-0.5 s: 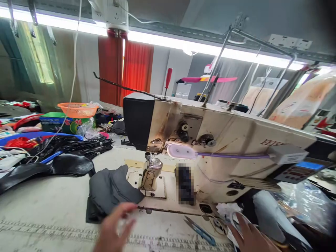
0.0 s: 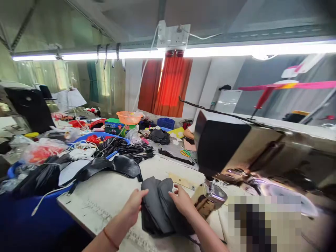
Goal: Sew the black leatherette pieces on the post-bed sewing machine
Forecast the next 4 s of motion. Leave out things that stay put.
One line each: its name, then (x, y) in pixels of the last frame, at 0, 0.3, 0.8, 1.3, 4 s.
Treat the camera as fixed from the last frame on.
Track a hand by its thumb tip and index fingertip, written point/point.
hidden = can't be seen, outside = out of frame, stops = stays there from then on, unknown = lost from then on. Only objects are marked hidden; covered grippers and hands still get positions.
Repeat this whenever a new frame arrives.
stack of black leatherette pieces: (162, 206) (161, 207) (162, 214) (162, 201) (146, 217)
right hand: (169, 192)/(171, 187) (166, 190)/(170, 187) (166, 193)/(172, 190) (171, 186)/(180, 176) (172, 235)/(170, 222)

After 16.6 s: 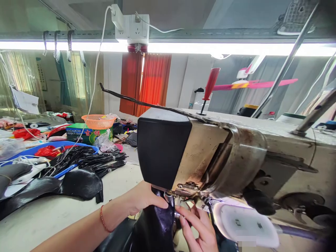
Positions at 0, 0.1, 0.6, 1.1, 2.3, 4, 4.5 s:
single black leatherette piece: (155, 228) (156, 227) (158, 226) (161, 223) (157, 205) (167, 205) (166, 202)
left hand: (167, 209)/(172, 196) (168, 207)/(170, 198) (176, 200)/(171, 197) (158, 194)/(154, 185) (173, 222)/(179, 226) (166, 224)/(175, 232) (171, 222)/(176, 224)

